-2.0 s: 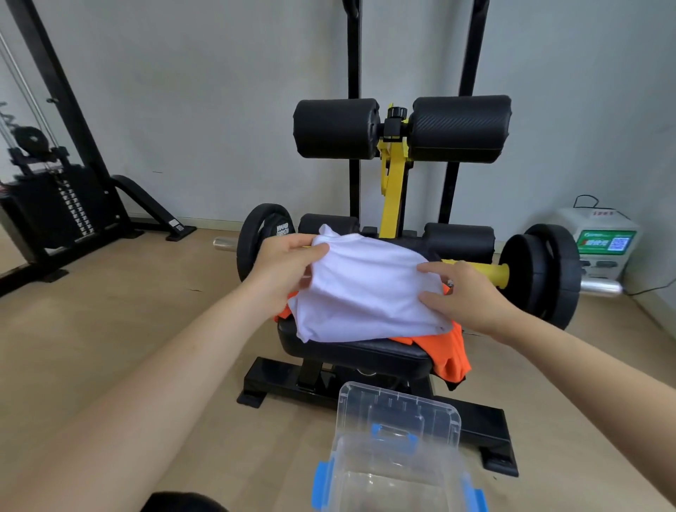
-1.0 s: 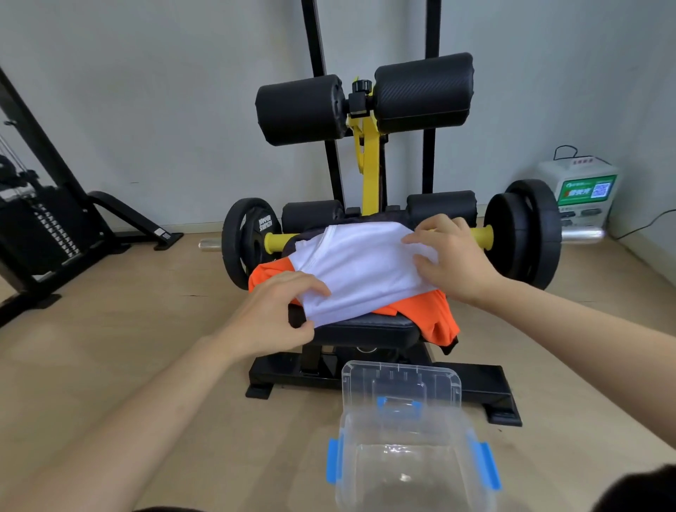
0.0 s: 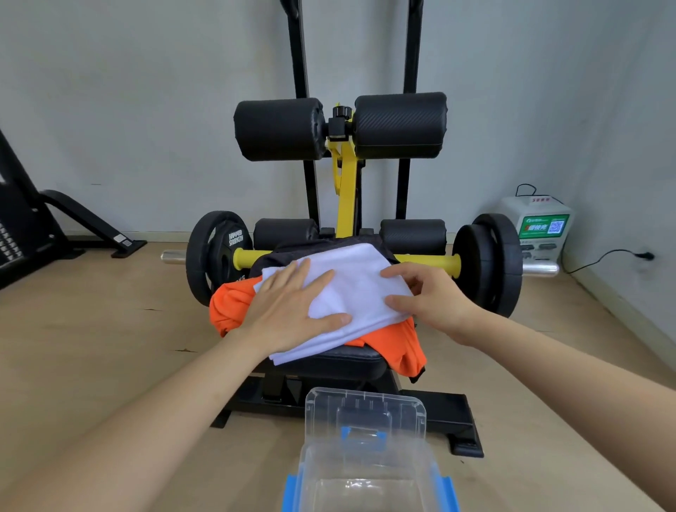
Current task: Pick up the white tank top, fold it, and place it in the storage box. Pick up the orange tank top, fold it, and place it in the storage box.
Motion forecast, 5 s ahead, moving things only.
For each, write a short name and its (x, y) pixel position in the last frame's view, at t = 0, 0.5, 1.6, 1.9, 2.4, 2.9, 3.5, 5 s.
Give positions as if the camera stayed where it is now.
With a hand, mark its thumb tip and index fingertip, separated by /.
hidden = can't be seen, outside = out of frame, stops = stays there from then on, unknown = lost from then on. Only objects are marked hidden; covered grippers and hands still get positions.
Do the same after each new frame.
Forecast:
white tank top: (346, 296) (322, 295) (286, 313) (286, 316) (320, 373) (374, 492) outside outside
left hand: (345, 317)/(332, 269) (314, 331)/(302, 277) (282, 343)/(291, 303) (284, 352)/(286, 302) (301, 366)/(306, 344) (343, 475)/(345, 452) (310, 499)/(308, 481) (385, 365)/(383, 370)
right hand: (387, 298)/(383, 273) (372, 291)/(361, 245) (324, 307)/(329, 302) (306, 330)/(342, 328) (359, 348)/(353, 334) (413, 465)/(406, 443) (413, 491)/(415, 475) (422, 426)/(439, 377)

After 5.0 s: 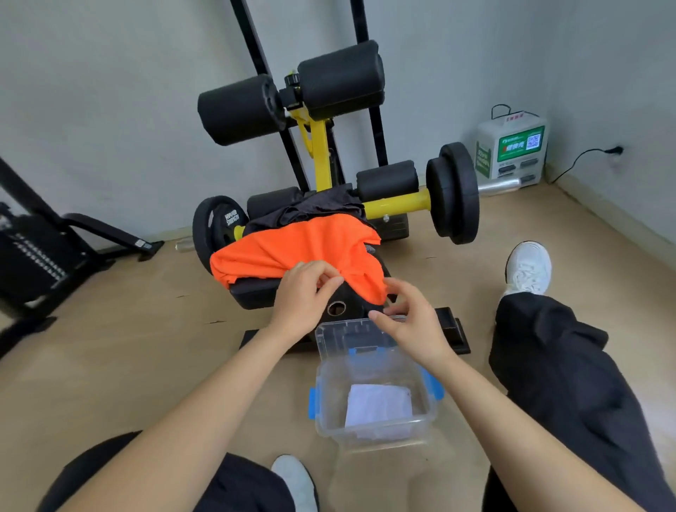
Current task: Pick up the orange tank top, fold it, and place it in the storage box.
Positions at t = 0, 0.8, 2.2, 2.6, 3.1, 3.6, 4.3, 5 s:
orange tank top: (304, 248) (347, 463) (367, 438) (387, 441) (367, 457) (321, 446) (310, 471) (348, 473)
left hand: (339, 277)/(339, 282) (304, 464)/(307, 464) (278, 450)/(289, 432) (323, 430)/(326, 418) (364, 422)/(361, 402) (278, 406)/(294, 404) (309, 441)/(282, 437) (313, 460)/(309, 417)
right hand: (371, 313)/(382, 280) (340, 442)/(347, 438) (395, 398)/(400, 404) (391, 404)/(389, 404) (373, 418)/(361, 391) (379, 474)/(374, 464) (337, 470)/(329, 448) (343, 444)/(341, 442)

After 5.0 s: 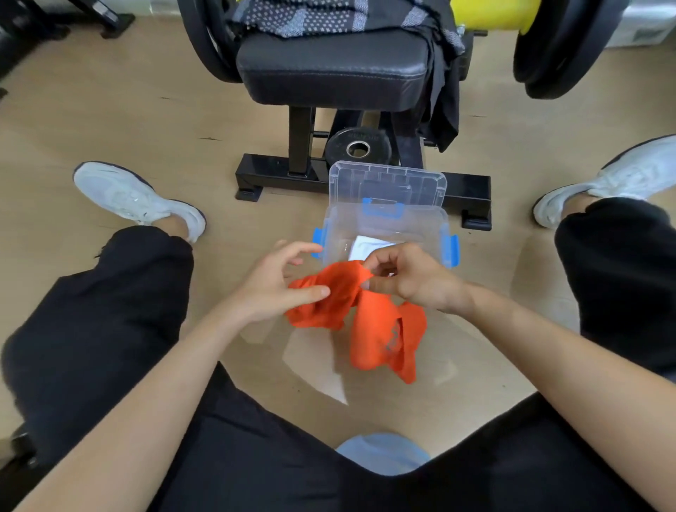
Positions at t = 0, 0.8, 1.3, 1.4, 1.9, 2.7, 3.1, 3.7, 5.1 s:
orange tank top: (359, 311) (350, 289) (354, 306) (347, 301) (352, 307) (362, 288) (361, 269) (357, 145) (340, 5)
left hand: (329, 294)/(325, 252) (304, 291)/(298, 291) (355, 284)/(348, 284) (346, 274)/(340, 275) (342, 307)/(316, 297) (301, 266)/(292, 267) (267, 202)/(266, 196) outside outside
right hand: (361, 285)/(361, 283) (396, 277)/(390, 261) (395, 295)/(378, 261) (397, 305)/(380, 275) (404, 270)/(402, 260) (452, 217)/(450, 214) (486, 161)/(485, 153) outside outside

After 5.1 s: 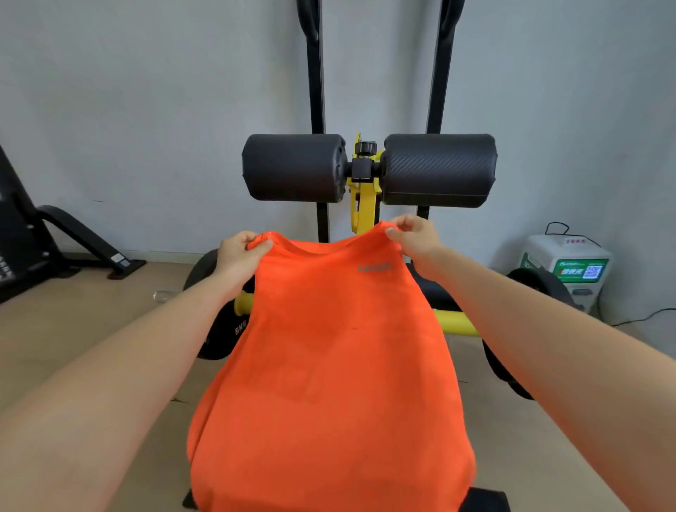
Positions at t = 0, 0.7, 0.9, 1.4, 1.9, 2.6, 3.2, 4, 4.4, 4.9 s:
orange tank top: (333, 375) (342, 445) (353, 461) (355, 430) (375, 457) (372, 480) (362, 484) (375, 495) (375, 474) (379, 462)
left hand: (269, 242)/(265, 244) (262, 366)/(268, 353) (320, 420)/(325, 388) outside/(442, 473) outside/(439, 477) outside (451, 484)/(464, 491) outside outside (376, 499)/outside
right hand: (389, 229)/(389, 230) (449, 371)/(416, 358) (456, 406)/(446, 378) (465, 483)/(462, 462) outside (515, 470)/(484, 431) outside/(441, 455) (499, 481)/(504, 495) (525, 455)/(520, 466) (545, 405)/(537, 422)

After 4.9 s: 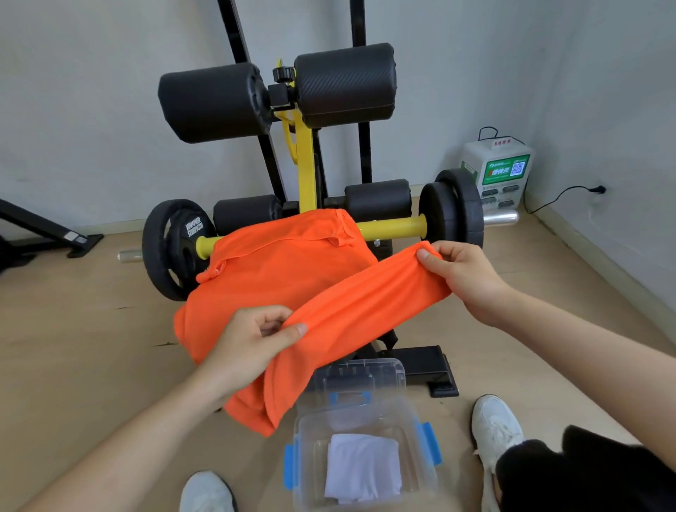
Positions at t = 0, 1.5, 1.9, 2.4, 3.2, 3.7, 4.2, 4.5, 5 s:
orange tank top: (296, 301) (273, 299) (267, 306) (261, 302) (256, 293) (259, 288) (257, 292) (271, 287) (276, 281)
left hand: (302, 328)/(304, 338) (261, 300)/(262, 267) (247, 308)/(247, 274) (189, 321)/(189, 323) (181, 353)/(167, 345) (187, 375)/(181, 361) (202, 369)/(205, 351) (242, 365)/(235, 343) (215, 334)/(216, 337)
right hand: (419, 252)/(414, 265) (272, 269)/(259, 241) (264, 275)/(260, 274) (271, 237)/(272, 244) (247, 333)/(240, 304) (260, 350)/(245, 321) (306, 340)/(294, 314) (345, 330)/(342, 315) (365, 331)/(356, 311)

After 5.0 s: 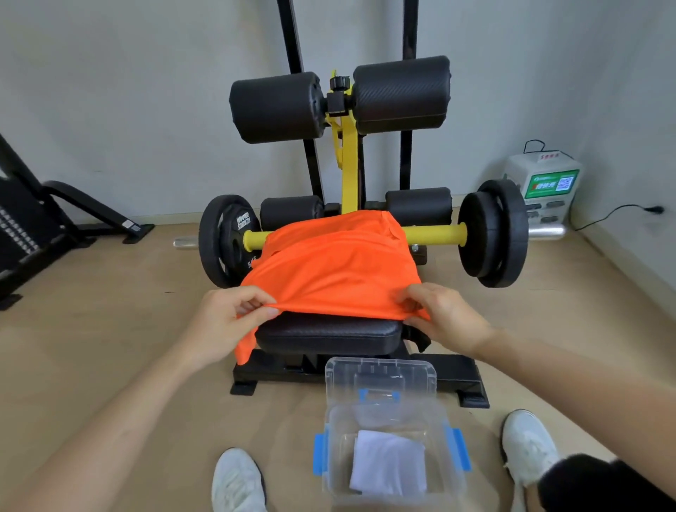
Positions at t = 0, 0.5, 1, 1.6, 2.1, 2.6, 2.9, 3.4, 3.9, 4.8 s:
orange tank top: (333, 269) (338, 268) (341, 284) (340, 269) (339, 260) (346, 258) (339, 260) (333, 263) (325, 263) (321, 265)
left hand: (275, 312)/(277, 314) (258, 302)/(262, 307) (267, 274)/(265, 278) (276, 221)/(281, 218) (374, 291)/(375, 273) (369, 289)/(370, 281) (369, 289)/(371, 279) (321, 293)/(322, 273) (234, 299)/(235, 290) (248, 308)/(236, 282)
right hand: (408, 325)/(401, 305) (413, 289)/(416, 296) (415, 260)/(418, 266) (404, 214)/(396, 212) (427, 294)/(436, 274) (484, 276)/(480, 264) (467, 279)/(466, 272) (344, 290)/(344, 261) (341, 298)/(339, 264) (349, 292)/(341, 271)

